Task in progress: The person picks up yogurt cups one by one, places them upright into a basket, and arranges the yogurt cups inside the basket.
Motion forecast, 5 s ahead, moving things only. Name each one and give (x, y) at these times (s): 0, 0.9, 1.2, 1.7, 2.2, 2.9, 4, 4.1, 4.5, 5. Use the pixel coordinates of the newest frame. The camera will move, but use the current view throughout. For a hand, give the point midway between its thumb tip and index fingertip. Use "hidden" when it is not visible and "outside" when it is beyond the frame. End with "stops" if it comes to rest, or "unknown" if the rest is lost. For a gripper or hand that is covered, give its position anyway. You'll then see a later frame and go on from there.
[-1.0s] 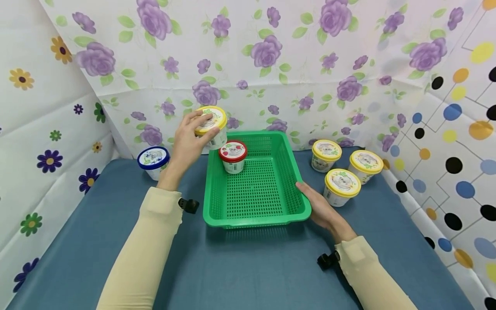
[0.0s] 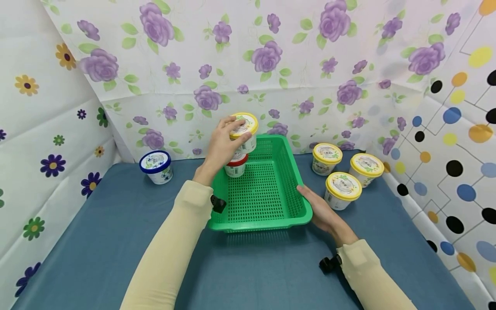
yogurt cup with yellow lid: (244, 133) (258, 137) (261, 140) (263, 144) (265, 149) (266, 155) (267, 159) (267, 159) (267, 160) hidden
left hand: (246, 128) (260, 133) (264, 136) (266, 139) (268, 144) (271, 150) (272, 156) stops

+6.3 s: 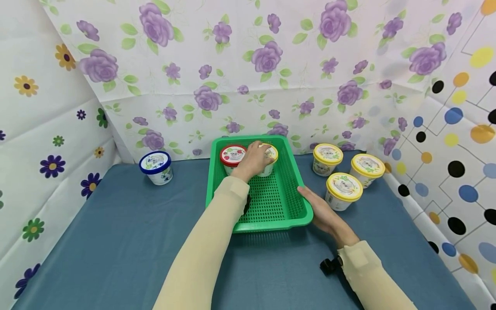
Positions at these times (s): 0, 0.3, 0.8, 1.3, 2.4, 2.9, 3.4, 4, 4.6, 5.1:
left hand: (269, 153) (268, 146) (259, 138) (253, 132) (231, 127) (213, 130) (193, 135) (174, 141) (164, 148) (163, 154)

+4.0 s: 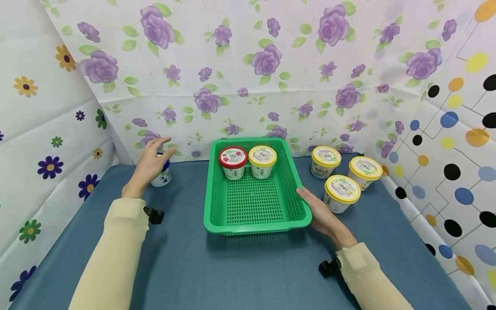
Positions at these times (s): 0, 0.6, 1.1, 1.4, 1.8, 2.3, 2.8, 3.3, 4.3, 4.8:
yogurt cup with blue lid: (157, 170) (157, 170) (157, 170) (157, 169) (157, 170) (157, 170) (157, 169) (158, 169) (158, 166) (161, 159)
left hand: (173, 142) (163, 149) (162, 155) (162, 158) stops

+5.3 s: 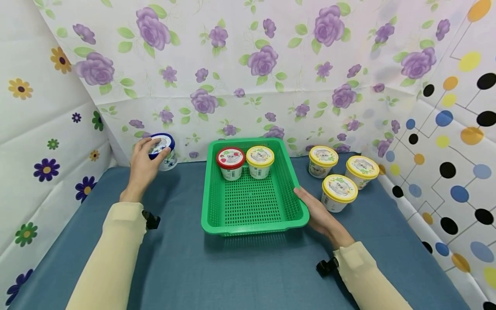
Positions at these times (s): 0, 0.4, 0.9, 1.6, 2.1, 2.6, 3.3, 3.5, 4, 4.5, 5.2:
yogurt cup with blue lid: (162, 152) (170, 147) (183, 142) (195, 139) (208, 142) (217, 146) (227, 153) (231, 158) (234, 164) (236, 170) (242, 175)
left hand: (164, 144) (171, 139) (183, 135) (195, 131) (209, 136) (218, 140) (231, 148) (234, 152) (237, 158) (240, 163) (246, 169)

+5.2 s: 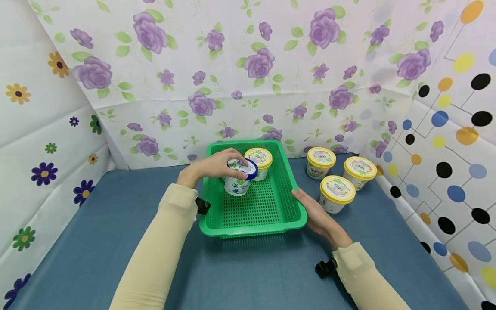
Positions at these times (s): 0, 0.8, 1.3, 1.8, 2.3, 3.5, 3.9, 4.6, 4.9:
yogurt cup with blue lid: (239, 177) (237, 186) (235, 190) (233, 189) stops
left hand: (244, 171) (243, 183) (242, 187) (238, 188) (234, 187) (232, 185) (230, 185) (234, 173) (236, 169)

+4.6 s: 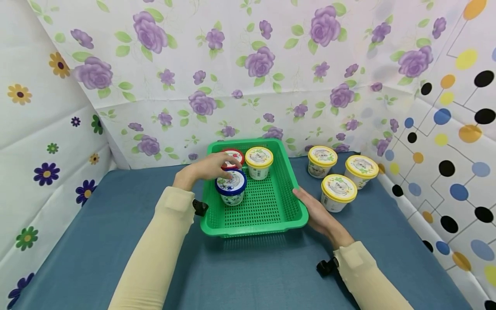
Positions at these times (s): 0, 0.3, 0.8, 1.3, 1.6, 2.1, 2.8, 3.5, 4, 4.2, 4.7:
left hand: (235, 173) (237, 168) (232, 155) (217, 148) (211, 150) (203, 158) (202, 167) (200, 178) (203, 181) (205, 182) (205, 185)
right hand: (289, 184) (289, 184) (289, 184) (289, 184) (289, 184) (289, 184) (293, 178) (296, 171) (300, 165) (305, 163) (315, 164)

